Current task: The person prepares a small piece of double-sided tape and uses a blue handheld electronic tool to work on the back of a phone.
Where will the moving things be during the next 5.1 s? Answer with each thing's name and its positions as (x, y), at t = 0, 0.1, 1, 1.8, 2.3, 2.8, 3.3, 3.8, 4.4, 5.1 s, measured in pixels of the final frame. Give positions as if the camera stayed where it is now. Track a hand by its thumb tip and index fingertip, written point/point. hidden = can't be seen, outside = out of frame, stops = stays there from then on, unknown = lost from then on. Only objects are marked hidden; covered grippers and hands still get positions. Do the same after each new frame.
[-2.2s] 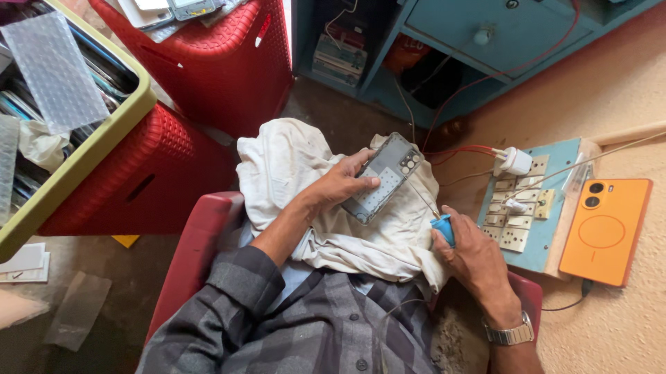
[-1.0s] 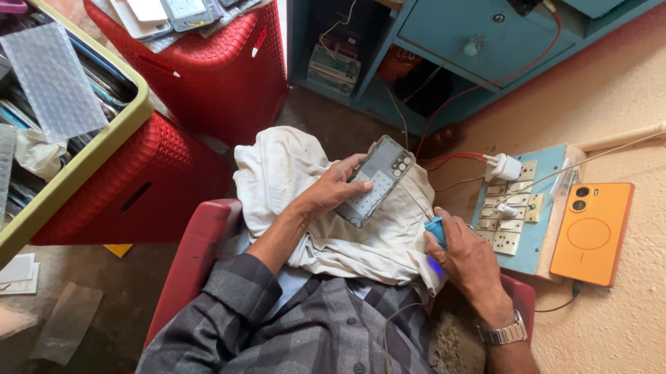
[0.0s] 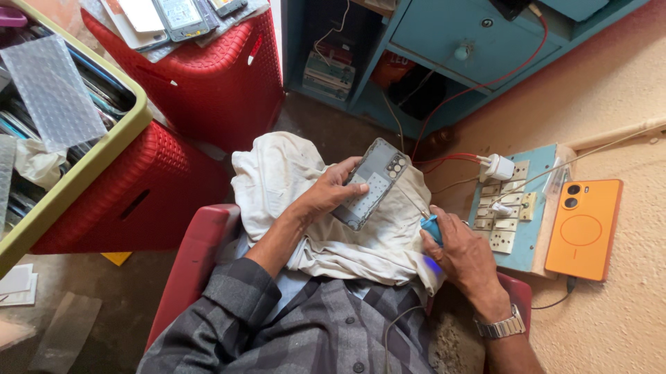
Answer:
gray phone back cover: (371, 184) (372, 183) (371, 180) (369, 193) (368, 196) (348, 178) stops
blue electronic tool with metal rod: (432, 229) (431, 228) (430, 229) (425, 232) (421, 240) (403, 261) (397, 263) (399, 261) (398, 260) (396, 256)
left hand: (368, 187)/(376, 164) (368, 188)/(376, 164) (368, 184)/(373, 159) (374, 187)/(377, 167) (375, 185)/(373, 172) (349, 165)/(345, 156) (345, 164)/(341, 156) (344, 165)/(337, 154) (345, 165)/(340, 155) (347, 168)/(342, 159)
right hand: (423, 234)/(435, 207) (422, 233)/(434, 207) (421, 236)/(433, 209) (416, 234)/(429, 210) (410, 241)/(424, 219) (392, 261)/(406, 240) (390, 261)/(404, 241) (388, 261)/(403, 240) (387, 261)/(403, 240) (385, 257)/(402, 235)

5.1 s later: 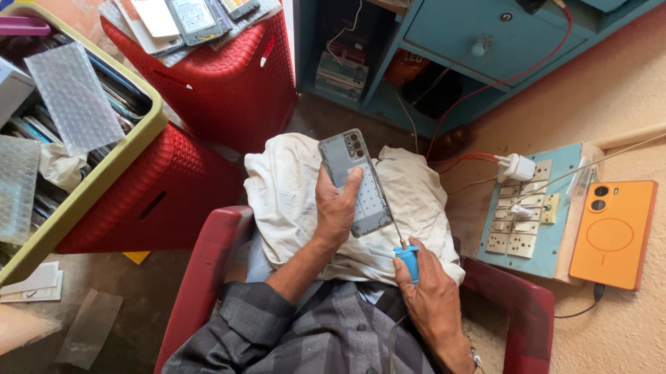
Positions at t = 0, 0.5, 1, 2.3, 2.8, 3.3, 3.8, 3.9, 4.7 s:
gray phone back cover: (356, 183) (351, 179) (350, 180) (357, 200) stops
blue electronic tool with metal rod: (408, 261) (410, 265) (408, 272) (420, 243) (427, 241) (413, 241) (410, 242) stops
left hand: (358, 171)/(353, 162) (352, 167)/(345, 156) (351, 169)/(343, 157) (375, 201)/(382, 208) (370, 200)/(373, 197) (371, 202)/(373, 194) (371, 203)/(373, 196) stops
right hand: (396, 262)/(414, 239) (399, 266)/(414, 244) (397, 271)/(411, 248) (410, 241)/(427, 224) (417, 240)/(434, 222) (401, 240)/(419, 222) stops

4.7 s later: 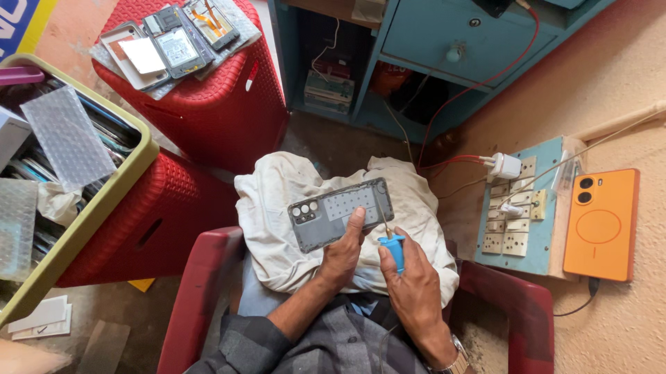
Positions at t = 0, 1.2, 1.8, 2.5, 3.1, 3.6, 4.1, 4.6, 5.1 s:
gray phone back cover: (341, 214) (363, 226) (363, 226) (363, 226) (363, 226) (363, 226) (363, 226) (348, 204) (336, 189)
blue electronic tool with metal rod: (393, 249) (418, 265) (459, 262) (446, 265) (418, 289) (444, 295) (461, 255) (434, 250) (402, 242)
left hand: (359, 214)/(363, 209) (349, 260)/(339, 253) (244, 191)/(231, 196) (203, 222)/(192, 207) (352, 274)/(347, 270) (324, 240)/(317, 242) (376, 246)/(369, 262) (349, 213)/(353, 201) (344, 198)/(363, 173)
right hand: (384, 250)/(400, 229) (415, 277)/(399, 257) (456, 268)/(435, 256) (448, 261)/(431, 266) (415, 300)/(402, 280) (445, 306)/(428, 289) (462, 251)/(446, 245) (436, 245)/(422, 243) (409, 233)/(385, 232)

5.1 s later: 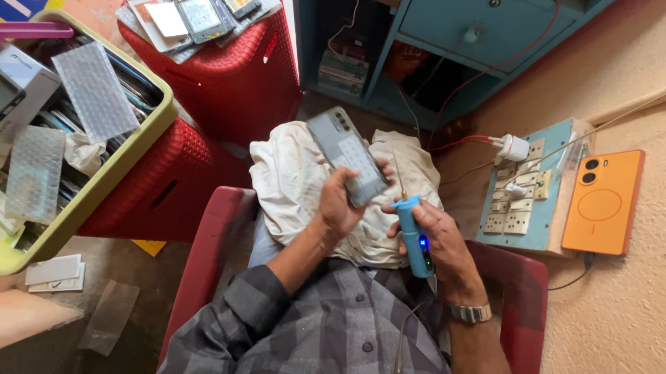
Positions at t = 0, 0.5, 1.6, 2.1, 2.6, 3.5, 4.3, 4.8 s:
gray phone back cover: (348, 156) (318, 134) (307, 141) stops
blue electronic tool with metal rod: (409, 216) (394, 229) (384, 234) (382, 231) stops
left hand: (353, 170)/(373, 148) (310, 130)/(349, 124) (299, 138)/(341, 129) (299, 141)/(340, 130) stops
right hand: (416, 206)/(392, 206) (385, 231)/(394, 212) (375, 237)/(390, 213) (372, 236)/(387, 211) (368, 240)/(383, 214) (370, 237)/(386, 212) stops

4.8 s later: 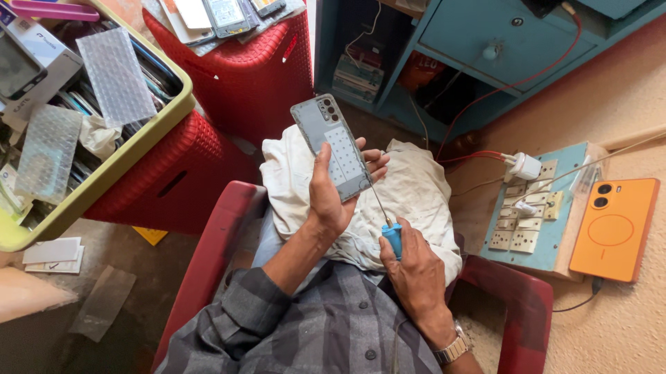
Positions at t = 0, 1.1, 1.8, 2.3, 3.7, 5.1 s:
gray phone back cover: (331, 148) (333, 150) (331, 152) (327, 147) (388, 222) (388, 222)
blue electronic tool with metal rod: (392, 238) (394, 240) (389, 242) (389, 242) (436, 263) (424, 196)
left hand: (321, 145)/(362, 140) (320, 147)/(360, 140) (317, 150)/(358, 141) (313, 143)/(352, 134) (374, 241)/(371, 233) (314, 215)/(308, 206)
right hand: (381, 241)/(401, 218) (382, 243)/(400, 220) (378, 244)/(397, 221) (380, 245)/(399, 221) (435, 270)/(417, 251) (414, 204)/(430, 185)

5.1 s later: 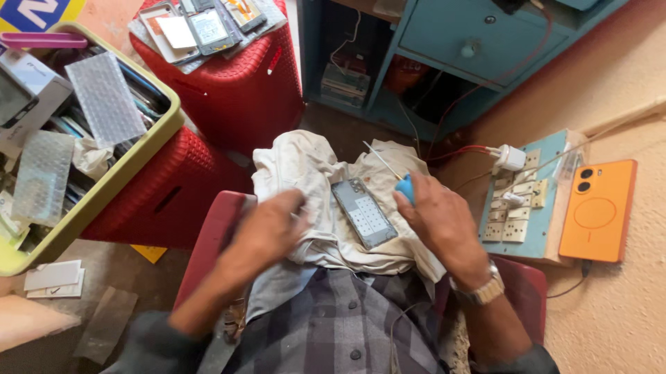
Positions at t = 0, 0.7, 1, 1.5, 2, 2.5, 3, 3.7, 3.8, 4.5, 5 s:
gray phone back cover: (363, 213) (349, 184) (331, 159) (321, 137) (312, 134) (307, 138) stops
blue electronic tool with metal rod: (406, 188) (376, 183) (397, 191) (390, 237) (385, 239) (385, 239) (377, 242) (383, 238) stops
left hand: (302, 215)/(297, 207) (338, 201)/(340, 191) (326, 181)/(339, 155) (324, 152)/(348, 133) (317, 150)/(339, 127) (312, 150)/(331, 126) (314, 152)/(336, 130) (315, 155)/(343, 134) stops
right hand: (396, 196)/(412, 177) (374, 198)/(390, 170) (384, 197)/(402, 173) (381, 239)/(394, 217) (375, 243)/(390, 218) (374, 244)/(390, 218) (365, 248)/(380, 221) (372, 243)/(389, 217) (371, 244)/(388, 218) (371, 243)/(388, 215) (370, 241)/(387, 212)

